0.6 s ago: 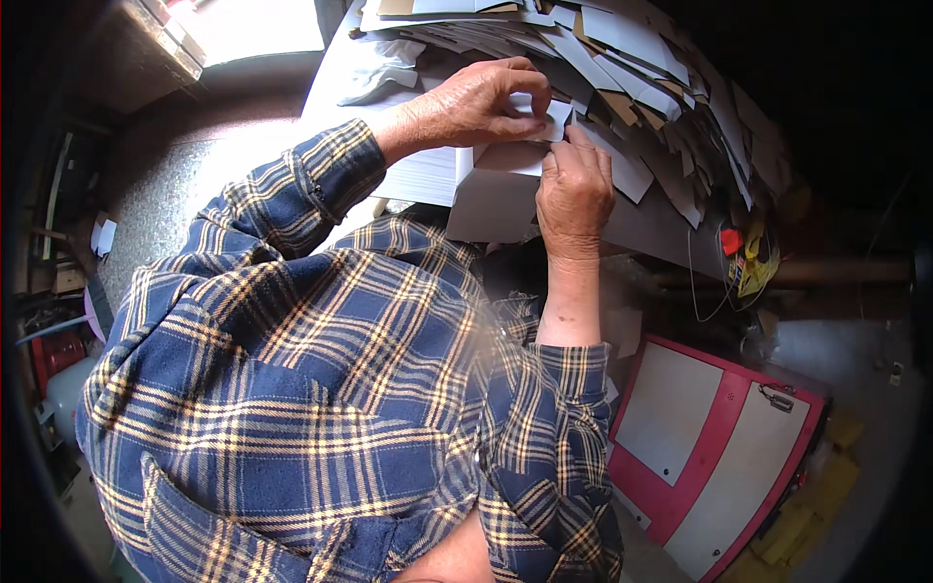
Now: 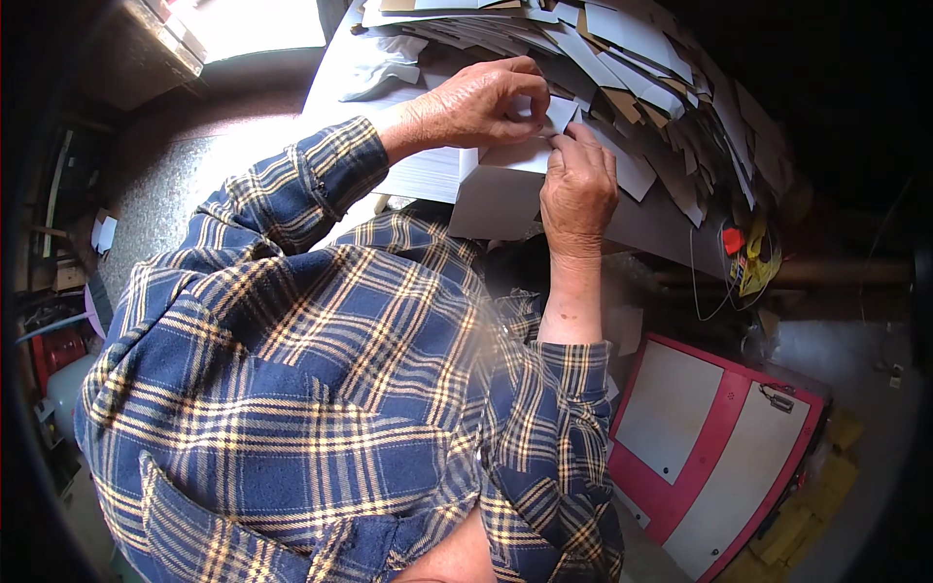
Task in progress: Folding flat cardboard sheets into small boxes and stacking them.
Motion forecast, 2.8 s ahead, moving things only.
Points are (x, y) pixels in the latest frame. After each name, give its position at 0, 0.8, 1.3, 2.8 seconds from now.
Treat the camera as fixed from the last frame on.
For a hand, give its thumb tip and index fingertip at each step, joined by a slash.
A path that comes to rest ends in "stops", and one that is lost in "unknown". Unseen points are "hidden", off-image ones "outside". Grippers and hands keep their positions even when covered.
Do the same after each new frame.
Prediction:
small white cardboard box: (513, 172) (511, 170) (521, 159) (475, 143)
left hand: (533, 128)/(531, 112) (526, 123)/(533, 113) (513, 128)/(516, 68) (420, 220)/(465, 199)
right hand: (555, 147)/(556, 137) (557, 146)/(582, 113) (572, 150)/(592, 120) (530, 185)/(554, 161)

